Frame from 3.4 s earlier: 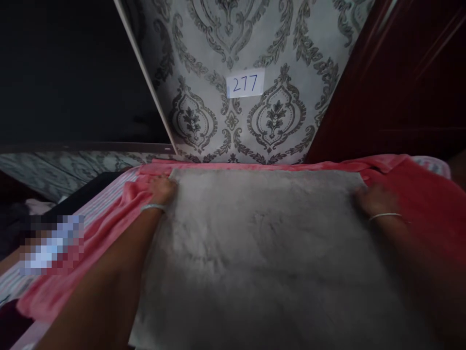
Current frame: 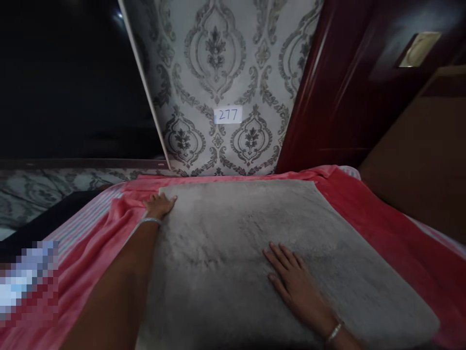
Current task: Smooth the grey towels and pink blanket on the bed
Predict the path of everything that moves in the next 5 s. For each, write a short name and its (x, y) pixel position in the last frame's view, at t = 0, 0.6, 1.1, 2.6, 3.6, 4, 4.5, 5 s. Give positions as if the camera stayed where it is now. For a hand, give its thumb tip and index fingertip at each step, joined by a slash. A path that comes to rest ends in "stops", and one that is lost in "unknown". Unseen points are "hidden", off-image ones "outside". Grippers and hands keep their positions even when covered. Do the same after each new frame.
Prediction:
grey towel: (248, 248) (238, 238) (231, 233) (243, 246) (266, 257) (263, 252) (259, 244) (258, 248)
left hand: (174, 194)/(162, 192) (224, 213)/(220, 202) (221, 213)/(218, 202) unknown
right hand: (269, 273)/(262, 252) (241, 229)/(237, 214) (295, 188)/(296, 181) (407, 311)/(393, 284) (400, 311)/(384, 286) (291, 283)/(283, 257) (289, 282)/(282, 257) (290, 278)/(283, 255)

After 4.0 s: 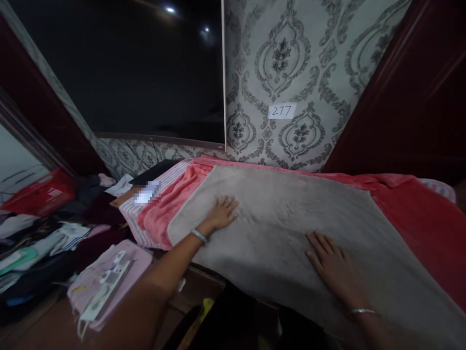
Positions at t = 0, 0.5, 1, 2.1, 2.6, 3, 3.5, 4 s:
grey towel: (288, 224) (285, 219) (284, 221) (293, 229) (281, 222) (271, 218) (282, 222) (281, 225)
left hand: (238, 216)/(239, 204) (221, 183)/(219, 178) (219, 191)/(215, 185) (239, 226)/(234, 212) (215, 220)/(211, 209) (329, 258)/(322, 237) (264, 238)/(254, 220) (239, 221)/(236, 211)
right hand: (308, 252)/(306, 236) (307, 252)/(305, 236) (308, 249)/(306, 234) (275, 241)/(273, 227) (288, 236)/(287, 217) (382, 267)/(383, 252) (381, 272)/(381, 257) (355, 256)/(357, 242)

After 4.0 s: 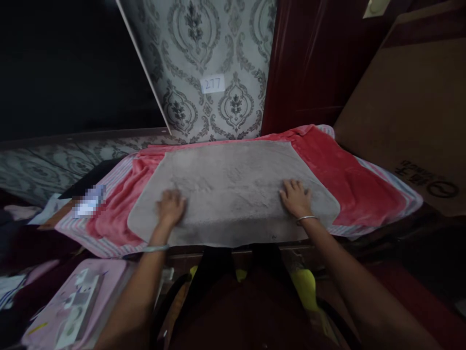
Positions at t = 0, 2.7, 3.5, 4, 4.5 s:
left hand: (197, 196)/(193, 189) (136, 208)/(131, 213) (190, 181)/(189, 174) (175, 167)/(174, 163) (175, 159)/(171, 158)
right hand: (281, 190)/(283, 181) (330, 188)/(329, 196) (264, 193)/(263, 184) (266, 197)/(264, 185) (262, 192)/(262, 183)

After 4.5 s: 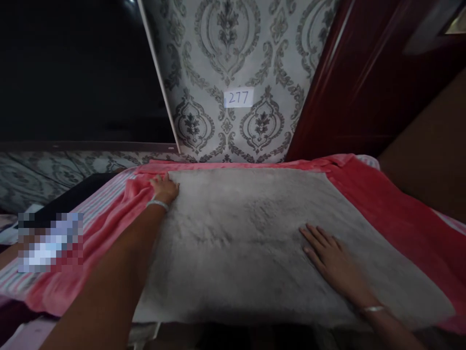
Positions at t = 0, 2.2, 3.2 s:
left hand: (183, 182)/(177, 179) (162, 258)/(154, 244) (249, 271)/(244, 240)
right hand: (305, 249)/(299, 230) (387, 262)/(383, 245) (335, 249)/(329, 231)

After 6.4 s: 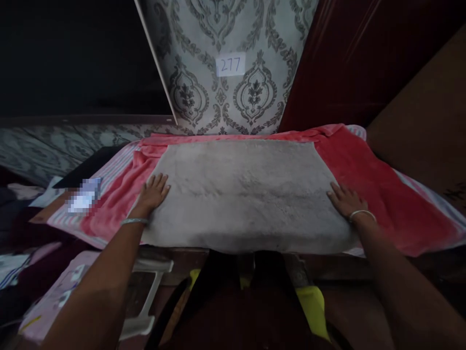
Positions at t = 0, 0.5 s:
left hand: (174, 188)/(170, 180) (234, 211)/(233, 196)
right hand: (323, 189)/(326, 182) (272, 210)/(270, 197)

